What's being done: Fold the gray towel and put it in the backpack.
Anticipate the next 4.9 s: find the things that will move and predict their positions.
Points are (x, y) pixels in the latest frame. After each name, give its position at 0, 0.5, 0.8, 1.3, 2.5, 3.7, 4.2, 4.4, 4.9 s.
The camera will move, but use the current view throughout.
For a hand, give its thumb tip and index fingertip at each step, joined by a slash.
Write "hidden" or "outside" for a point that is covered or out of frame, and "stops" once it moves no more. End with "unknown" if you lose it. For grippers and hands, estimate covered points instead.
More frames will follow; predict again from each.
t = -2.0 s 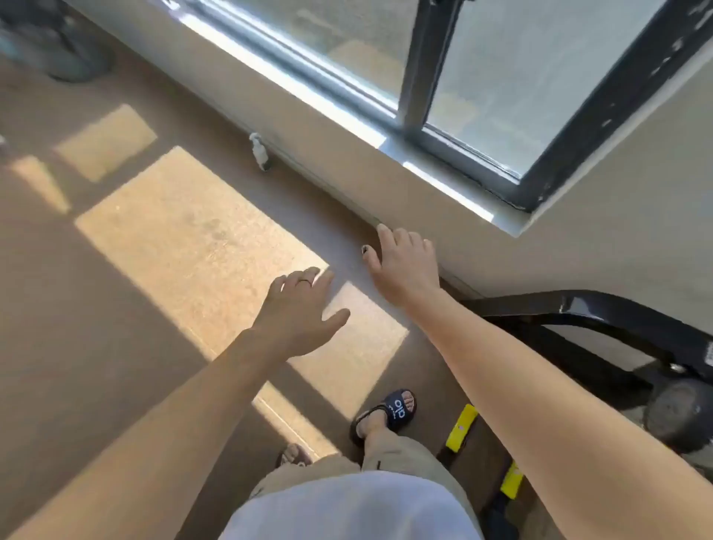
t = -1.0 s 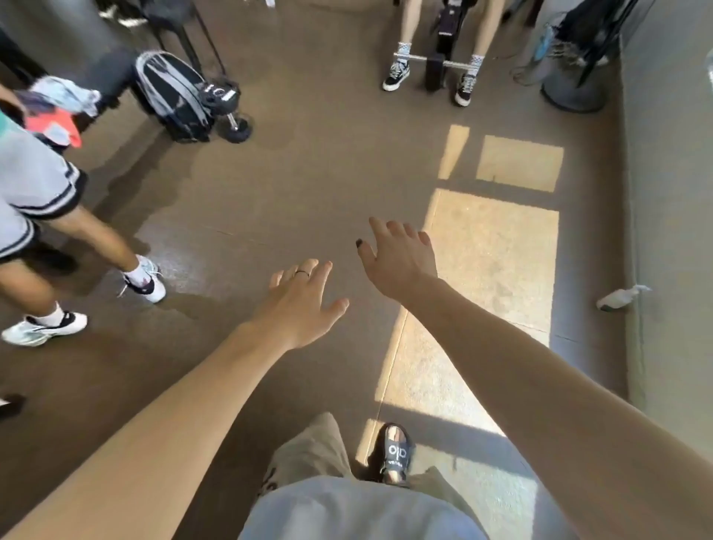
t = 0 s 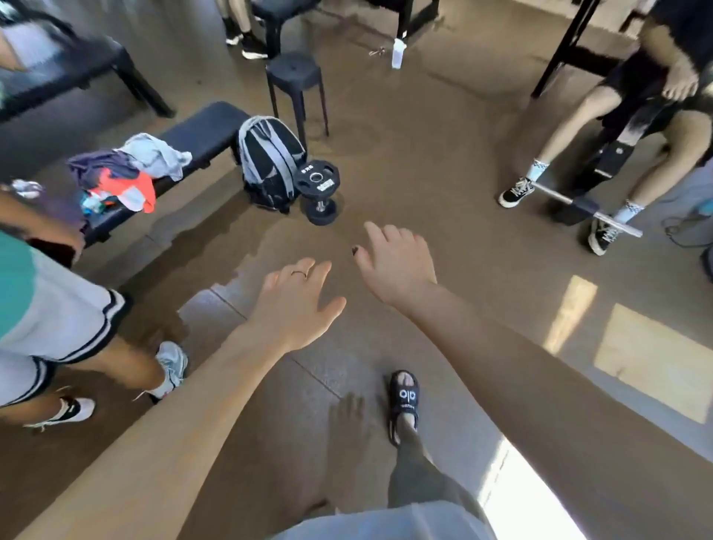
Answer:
gray towel: (154, 156) (154, 156) (154, 156) (154, 156) (143, 153) (205, 128) (218, 124) (219, 117) (217, 106)
left hand: (341, 292)/(327, 258) (298, 132)/(277, 123) (256, 84)/(238, 77) (218, 37)/(201, 38) (165, 126)/(150, 130) (219, 94)/(219, 96) (214, 105)/(210, 104) (210, 107)/(209, 106) (195, 85)/(196, 89)
right hand: (361, 246)/(371, 227) (297, 101)/(300, 97) (253, 59)/(257, 57) (221, 15)/(220, 14) (161, 110)/(159, 114) (205, 95)/(214, 94) (209, 89)/(214, 94) (213, 83)/(218, 88) (220, 78)/(228, 82)

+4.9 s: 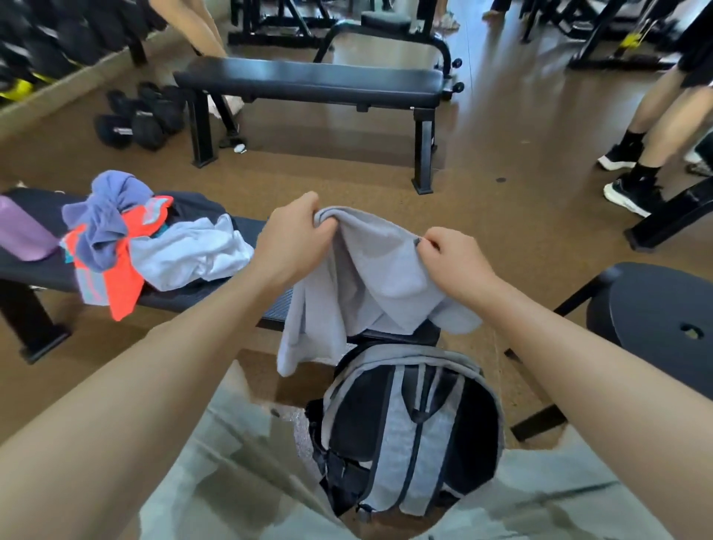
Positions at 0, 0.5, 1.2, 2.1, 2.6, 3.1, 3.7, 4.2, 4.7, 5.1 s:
gray towel: (362, 278) (350, 289) (363, 290) (359, 280) (349, 276) (347, 277) (353, 286) (359, 297) (349, 284) (346, 283)
left hand: (324, 216)/(312, 226) (350, 235)/(334, 231) (338, 258)/(350, 245) (332, 256)/(320, 262) (295, 241)/(284, 248) (298, 246)/(287, 250) (317, 246)/(305, 245) (336, 233)/(334, 226) (326, 212)/(315, 212) (326, 218)/(323, 213)
right hand: (425, 237)/(436, 259) (376, 253)/(369, 226) (393, 229)/(389, 218) (400, 221)/(400, 215) (444, 212)/(442, 209) (432, 215)/(433, 216) (439, 247)/(440, 234) (339, 246)/(332, 238) (345, 214)/(344, 222) (345, 206)/(336, 204)

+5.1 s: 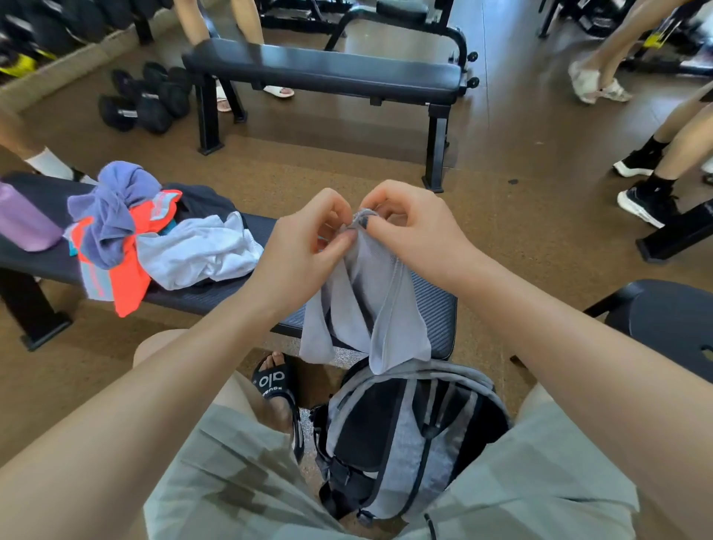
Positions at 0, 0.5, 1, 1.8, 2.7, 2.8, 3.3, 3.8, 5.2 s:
gray towel: (365, 298) (381, 272) (365, 271) (344, 255) (347, 257) (347, 256) (359, 214) (364, 259) (360, 288)
left hand: (351, 233)/(348, 228) (317, 280)/(304, 296) (276, 267)/(257, 284) (241, 209)/(234, 209) (232, 211)/(236, 208) (233, 209)/(244, 203) (248, 149)/(256, 151) (271, 286)/(274, 289) (438, 356)/(422, 343)
right hand: (371, 220)/(362, 217) (410, 179)/(404, 179) (450, 179)/(445, 178) (459, 200)/(451, 192) (466, 194)/(458, 199) (468, 193)/(459, 198) (467, 140)/(462, 146) (445, 294)/(447, 301) (431, 246)/(443, 236)

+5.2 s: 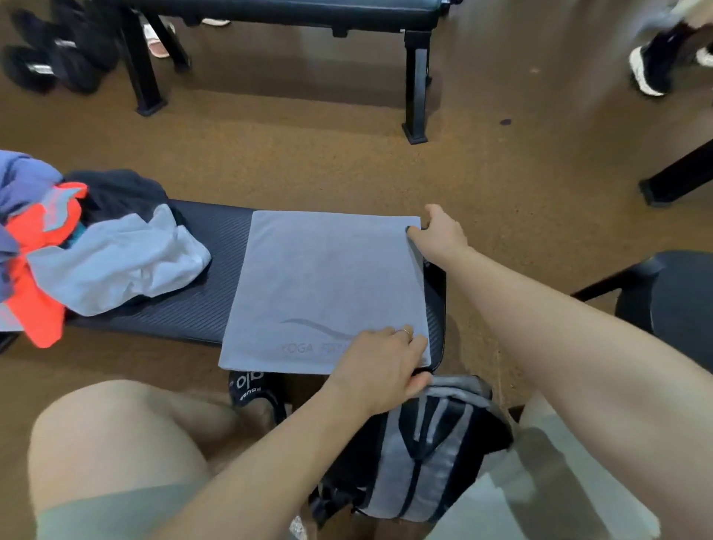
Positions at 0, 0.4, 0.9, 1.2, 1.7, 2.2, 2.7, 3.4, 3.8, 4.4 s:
gray towel: (329, 289) (332, 291) (357, 290) (337, 291) (321, 290) (317, 282) (317, 286) (315, 276) (321, 279) (328, 297)
left hand: (425, 373)/(406, 357) (409, 389)/(415, 372) (381, 346)/(371, 361) (278, 326)/(274, 329) (252, 324)/(254, 329) (248, 324)/(247, 323) (248, 320)/(246, 320) (261, 307)/(249, 309) (259, 312)/(250, 321) (273, 352)/(284, 353)
right hand: (412, 227)/(427, 212) (427, 224)/(419, 213) (467, 214)/(465, 203) (380, 189)/(377, 179) (329, 199)/(321, 200) (321, 193)/(319, 192) (325, 195)/(325, 195) (310, 321)/(309, 301) (339, 363)/(319, 337) (373, 367)/(354, 356)

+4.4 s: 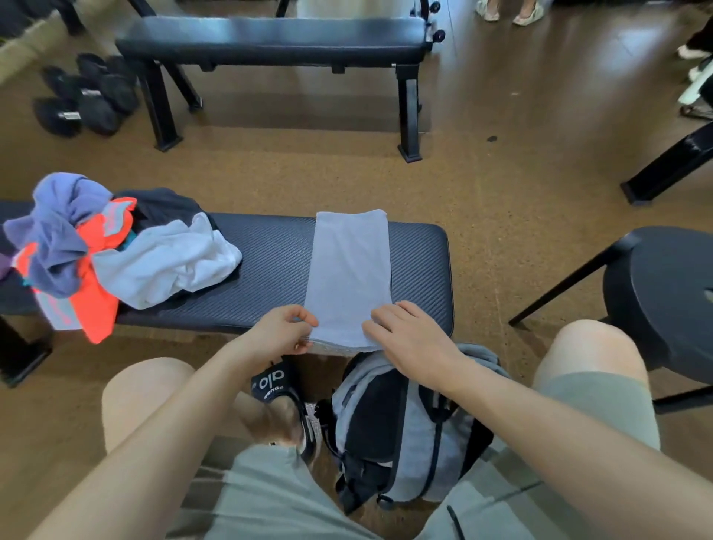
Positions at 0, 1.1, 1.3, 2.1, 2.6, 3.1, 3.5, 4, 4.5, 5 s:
left hand: (304, 329)/(313, 329) (306, 273)/(301, 291) (327, 292)/(317, 265) (320, 350)/(337, 318) (308, 348)/(331, 336) (353, 353)/(338, 348) (345, 356)/(343, 348) (345, 352)/(332, 347) (339, 380)/(334, 349) (321, 295)/(323, 295)
right hand: (393, 336)/(375, 330) (383, 282)/(393, 295) (382, 282)/(386, 293) (396, 330)/(390, 326) (403, 346)/(389, 329) (397, 342)/(386, 328) (397, 341)/(387, 330) (396, 339)/(386, 326) (396, 332)/(384, 314) (393, 283)/(403, 300)

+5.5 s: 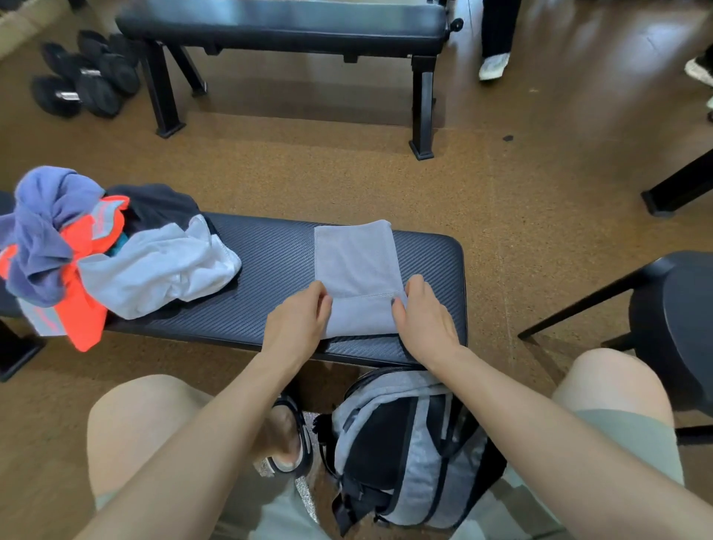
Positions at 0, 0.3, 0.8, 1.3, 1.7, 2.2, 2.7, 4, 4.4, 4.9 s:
gray towel: (359, 281) (358, 277) (358, 276) (358, 303) (359, 302) (358, 296) (361, 336) (487, 332) (478, 356) (427, 371)
gray and black backpack: (410, 450) (410, 450) (410, 450) (410, 450) (410, 450) (410, 450) (410, 450) (425, 451) (417, 464) (388, 459)
left hand: (327, 295)/(322, 303) (353, 340)/(354, 319) (331, 333)/(336, 322) (327, 314)/(327, 310) (333, 322)/(334, 308) (334, 352)/(343, 324) (321, 327)/(318, 337) (430, 412)/(421, 375) (396, 461)/(399, 448) (342, 417)/(366, 434)
right hand: (397, 297)/(408, 298) (397, 300)/(404, 299) (400, 311)/(407, 314) (400, 299)/(406, 297) (402, 308)/(397, 296) (397, 332)/(398, 313) (388, 315)/(390, 309) (470, 334)/(483, 315) (463, 358)/(480, 333) (414, 380)/(421, 350)

